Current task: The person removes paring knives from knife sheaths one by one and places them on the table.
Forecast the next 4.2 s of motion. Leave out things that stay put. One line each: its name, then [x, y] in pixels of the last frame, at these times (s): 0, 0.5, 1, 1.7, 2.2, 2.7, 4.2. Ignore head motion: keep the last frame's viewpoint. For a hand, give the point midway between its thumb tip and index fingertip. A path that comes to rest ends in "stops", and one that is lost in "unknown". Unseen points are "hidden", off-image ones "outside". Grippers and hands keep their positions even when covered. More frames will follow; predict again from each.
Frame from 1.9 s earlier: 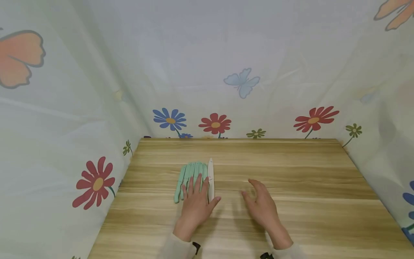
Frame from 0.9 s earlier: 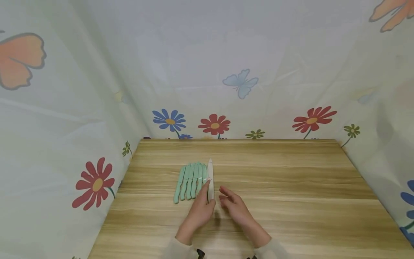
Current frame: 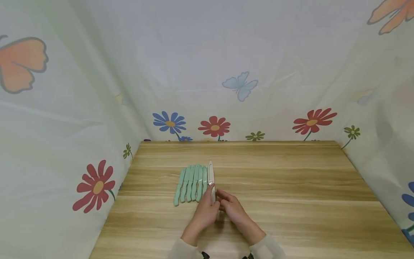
paring knife with white handle: [212, 186] [213, 185] [213, 184] [215, 185] [224, 186] [232, 190] [240, 195]
white knife sheath: [211, 173] [211, 173] [212, 173] [213, 172] [223, 171] [231, 174] [238, 178]
left hand: [218, 189] [220, 190] [216, 186] [218, 188] [225, 191] [233, 196] [243, 206]
right hand: [221, 194] [222, 193] [224, 194] [226, 193] [230, 192] [235, 197] [242, 202]

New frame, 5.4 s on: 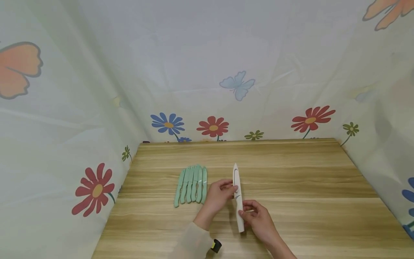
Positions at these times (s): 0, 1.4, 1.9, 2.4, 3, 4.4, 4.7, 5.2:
paring knife with white handle: [239, 198] [238, 199] [235, 204] [231, 209] [231, 213] [234, 209] [234, 208] [235, 206]
white knife sheath: [237, 180] [236, 180] [232, 178] [227, 174] [222, 170] [224, 183] [224, 185] [226, 189]
left hand: [239, 182] [240, 183] [236, 180] [231, 176] [227, 172] [228, 184] [228, 186] [230, 190]
right hand: [242, 205] [240, 206] [237, 211] [234, 217] [233, 222] [236, 216] [236, 215] [237, 213]

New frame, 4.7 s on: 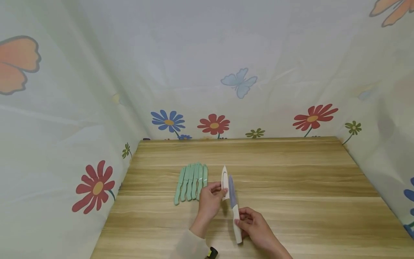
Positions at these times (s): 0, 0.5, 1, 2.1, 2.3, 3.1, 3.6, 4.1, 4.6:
paring knife with white handle: [235, 206] [235, 204] [236, 202] [237, 197] [236, 196] [235, 188] [238, 183] [244, 176] [240, 170]
white knife sheath: [225, 183] [227, 188] [228, 190] [228, 196] [227, 195] [227, 190] [234, 185] [240, 179] [237, 173]
left hand: [229, 184] [230, 188] [231, 191] [231, 195] [230, 194] [231, 189] [238, 188] [241, 186] [239, 177]
right hand: [237, 213] [237, 211] [238, 208] [239, 202] [240, 200] [239, 190] [242, 185] [247, 178] [245, 172]

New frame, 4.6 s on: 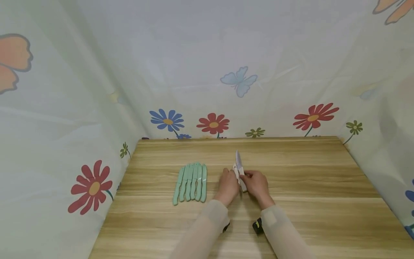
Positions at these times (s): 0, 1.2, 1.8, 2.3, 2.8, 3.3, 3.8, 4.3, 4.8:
left hand: [238, 177] [236, 167] [236, 166] [236, 170] [231, 177] [217, 181] [213, 183] stops
right hand: [244, 172] [245, 165] [245, 165] [248, 166] [245, 173] [226, 180] [215, 183] [216, 185] [219, 188]

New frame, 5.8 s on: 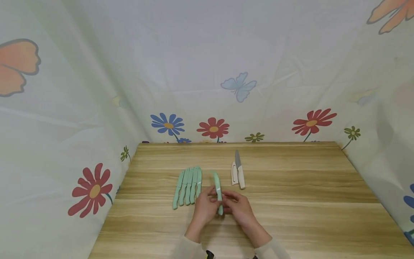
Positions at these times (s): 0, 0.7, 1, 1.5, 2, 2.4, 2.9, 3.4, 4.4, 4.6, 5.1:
paring knife with mint green handle: [219, 191] [229, 197] [231, 199] [233, 201] [233, 201] [233, 202] [232, 204] [233, 204] [233, 206] [233, 208] [231, 213]
mint green knife sheath: [217, 181] [228, 185] [230, 187] [232, 188] [231, 188] [232, 189] [230, 190] [231, 190] [231, 191] [229, 190] [226, 187]
left hand: [221, 191] [231, 198] [234, 200] [236, 202] [236, 203] [234, 195] [232, 188] [234, 187] [233, 188] [232, 187] [228, 185]
right hand: [226, 194] [233, 199] [235, 200] [238, 203] [238, 204] [238, 204] [237, 205] [237, 206] [236, 209] [235, 210] [233, 215]

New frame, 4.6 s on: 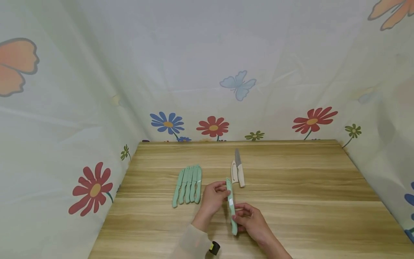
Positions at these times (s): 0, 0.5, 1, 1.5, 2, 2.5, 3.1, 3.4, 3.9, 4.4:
paring knife with mint green handle: [232, 206] [230, 211] [228, 216] [230, 213] [230, 211] [231, 209] [232, 207] [232, 204] [231, 199] [230, 195]
mint green knife sheath: [229, 189] [226, 186] [221, 184] [218, 186] [222, 192] [224, 197] [225, 202] [226, 203] stops
left hand: [232, 186] [228, 183] [224, 180] [222, 181] [225, 187] [227, 192] [228, 197] stops
right hand: [235, 209] [232, 213] [231, 219] [233, 215] [233, 214] [234, 212] [235, 208] [235, 205] [235, 200] [234, 196]

